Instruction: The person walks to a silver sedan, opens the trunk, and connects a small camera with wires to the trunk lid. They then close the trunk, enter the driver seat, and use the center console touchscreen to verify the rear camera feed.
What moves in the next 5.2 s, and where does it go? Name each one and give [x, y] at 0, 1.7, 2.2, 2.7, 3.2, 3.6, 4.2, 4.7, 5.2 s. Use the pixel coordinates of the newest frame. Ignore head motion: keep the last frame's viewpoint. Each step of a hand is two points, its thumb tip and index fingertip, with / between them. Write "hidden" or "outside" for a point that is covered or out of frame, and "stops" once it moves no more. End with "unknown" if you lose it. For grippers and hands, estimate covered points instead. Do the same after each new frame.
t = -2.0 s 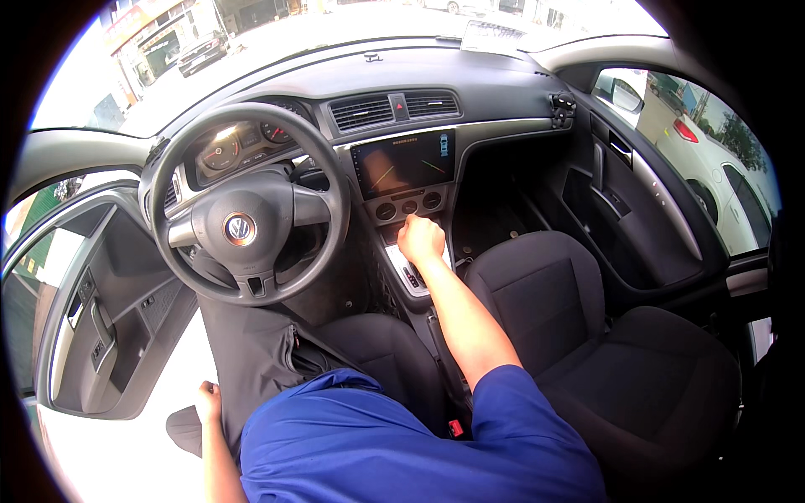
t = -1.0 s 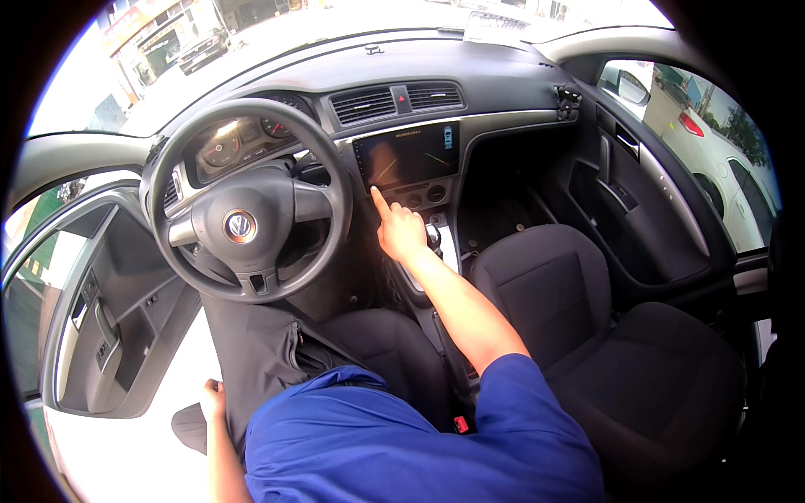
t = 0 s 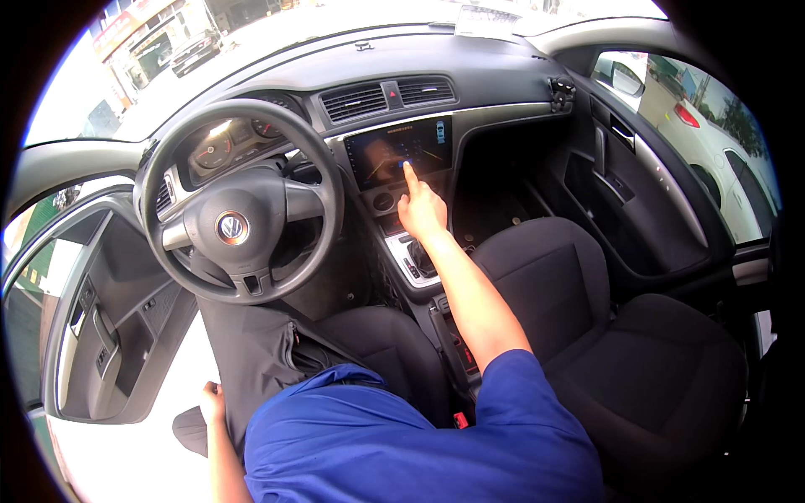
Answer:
black and silver gear shift lever: hidden hidden hidden [423, 237] [425, 237] [426, 237] [424, 236] [424, 232] [416, 218]
right hand: [406, 198]/[409, 164] [399, 200]/[399, 167] [398, 200]/[399, 168] [410, 220]/[410, 215] [415, 218]/[416, 214] [415, 219]/[416, 216] [415, 218]/[415, 215] [411, 217]/[416, 219] [403, 207]/[408, 208]

